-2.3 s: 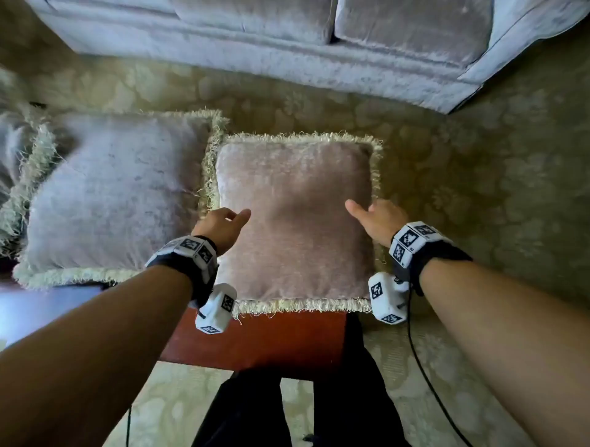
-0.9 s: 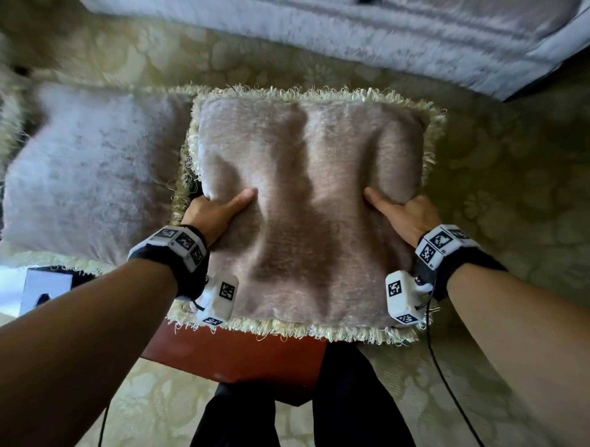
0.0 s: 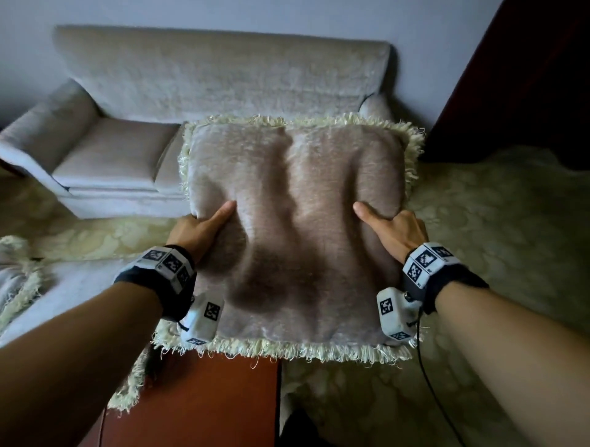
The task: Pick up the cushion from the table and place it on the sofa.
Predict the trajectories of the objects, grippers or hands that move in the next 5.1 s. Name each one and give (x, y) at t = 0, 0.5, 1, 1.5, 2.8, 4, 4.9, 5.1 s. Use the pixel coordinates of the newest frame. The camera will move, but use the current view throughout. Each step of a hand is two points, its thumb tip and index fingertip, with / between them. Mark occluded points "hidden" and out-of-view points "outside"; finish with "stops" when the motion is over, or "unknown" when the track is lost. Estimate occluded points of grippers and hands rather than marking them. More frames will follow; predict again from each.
pinkish fringed velvet cushion: (295, 236) (370, 159) (412, 76) (362, 49) (330, 68) (322, 78) (327, 44) (327, 44)
left hand: (234, 199)/(217, 221) (318, 109)/(286, 141) (368, 29)/(338, 69) (334, 13)/(313, 46) (306, 62)/(300, 73) (299, 79)/(293, 86) (244, 44)/(236, 50) (222, 53)/(212, 59)
right hand: (358, 200)/(385, 218) (442, 117)/(446, 150) (472, 37)/(480, 68) (400, 22)/(416, 48) (349, 74)/(353, 73) (338, 74)/(349, 85) (255, 34)/(269, 30) (230, 37)/(236, 43)

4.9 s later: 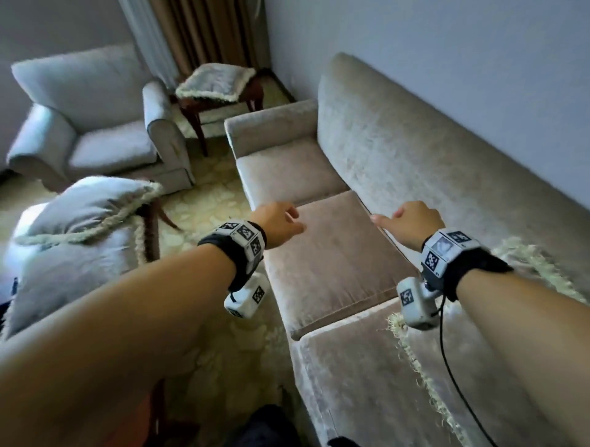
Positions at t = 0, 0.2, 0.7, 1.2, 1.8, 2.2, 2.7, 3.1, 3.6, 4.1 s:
mauve fringed velvet cushion: (74, 275) (74, 275) (74, 275) (74, 275) (74, 275) (74, 275) (74, 269) (75, 271) (84, 258) (120, 220)
left hand: (306, 223)/(298, 218) (233, 219)/(226, 213) (121, 196)/(118, 194) (55, 204)/(47, 212) (12, 226)/(6, 242) (21, 262)/(18, 278) (37, 276)/(19, 300) (45, 279)/(37, 293) (52, 270)/(45, 291) (82, 229)/(73, 255)
right hand: (368, 214)/(400, 227) (293, 199)/(317, 206) (165, 178)/(193, 177) (98, 180)/(131, 178) (81, 197)/(110, 199) (94, 222)/(121, 231) (93, 247)/(138, 253) (95, 250)/(133, 257) (99, 230)/(134, 236) (141, 195)/(175, 210)

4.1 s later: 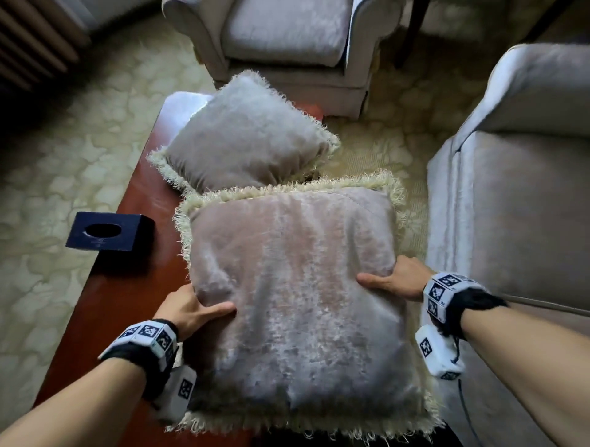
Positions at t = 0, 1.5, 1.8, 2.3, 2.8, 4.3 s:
mauve fringed velvet cushion: (300, 304) outside outside outside outside hidden
left hand: (237, 304)/(210, 306) outside outside outside outside (280, 12)/(260, 38)
right hand: (355, 274)/(383, 288) outside outside outside outside outside

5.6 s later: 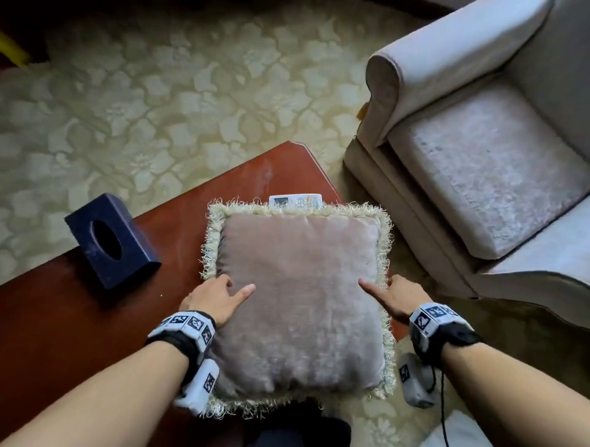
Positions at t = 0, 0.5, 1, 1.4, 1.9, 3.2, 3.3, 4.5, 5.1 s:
taupe fringed velvet cushion: (300, 302) (296, 303) (319, 293) (489, 367) outside outside outside hidden hidden
left hand: (256, 284)/(233, 291) (253, 280)/(213, 271) (293, 277)/(260, 266) (485, 354)/(420, 294) outside outside outside outside outside
right hand: (359, 281)/(392, 291) (337, 280)/(367, 291) (368, 303)/(374, 296) outside/(576, 424) outside outside outside outside outside

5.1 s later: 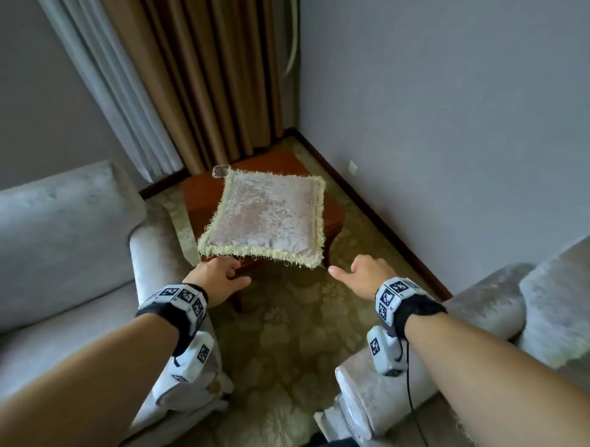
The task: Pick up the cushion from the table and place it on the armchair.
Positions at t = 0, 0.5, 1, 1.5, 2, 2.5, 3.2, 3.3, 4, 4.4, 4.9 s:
mottled grey fringed cushion: (267, 217) (267, 217) (267, 217) (269, 210) (269, 210) (252, 185) (125, 225) (94, 241) (6, 294) (28, 294) (45, 295)
left hand: (251, 277)/(239, 265) (253, 202)/(241, 206) (242, 173)/(231, 182) (245, 191)/(229, 195) (244, 194)/(233, 205) (220, 178)/(206, 187) (54, 235)/(41, 255) (10, 257)/outside outside outside outside
right hand: (330, 268)/(356, 277) (316, 206)/(342, 218) (305, 176)/(326, 190) (293, 189)/(314, 205) (288, 193)/(297, 204) (283, 179)/(290, 177) (163, 194)/(175, 198) (134, 209)/(148, 208) (22, 291)/(60, 277) (39, 290)/(86, 285) (67, 295)/(100, 277)

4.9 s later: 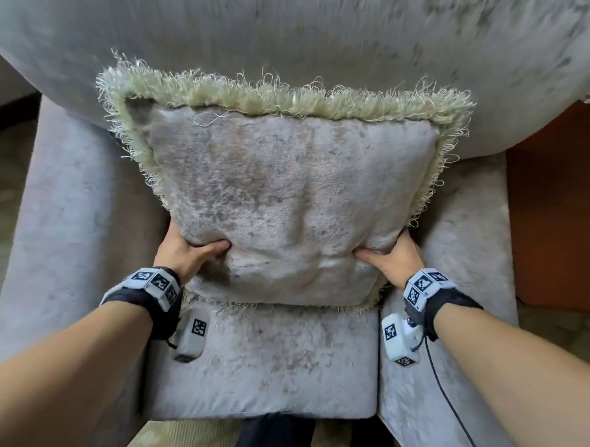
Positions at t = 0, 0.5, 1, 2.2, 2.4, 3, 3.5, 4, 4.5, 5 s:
mottled grey fringed cushion: (290, 203) (288, 214) (288, 214) (288, 214) (288, 214) (290, 214) (291, 216) (294, 210) (281, 189) (273, 188)
left hand: (232, 244)/(199, 215) (189, 286)/(174, 264) outside outside outside/(57, 401) (223, 244)/(176, 221) (241, 236)/(217, 219) (231, 282)/(216, 258) (243, 255)/(229, 254) (205, 228)/(198, 240)
right hand: (353, 252)/(388, 230) (371, 303)/(392, 276) outside outside outside (362, 245)/(415, 225) (342, 234)/(373, 219) (354, 240)/(383, 194) (342, 195)/(378, 161) (364, 205)/(404, 183)

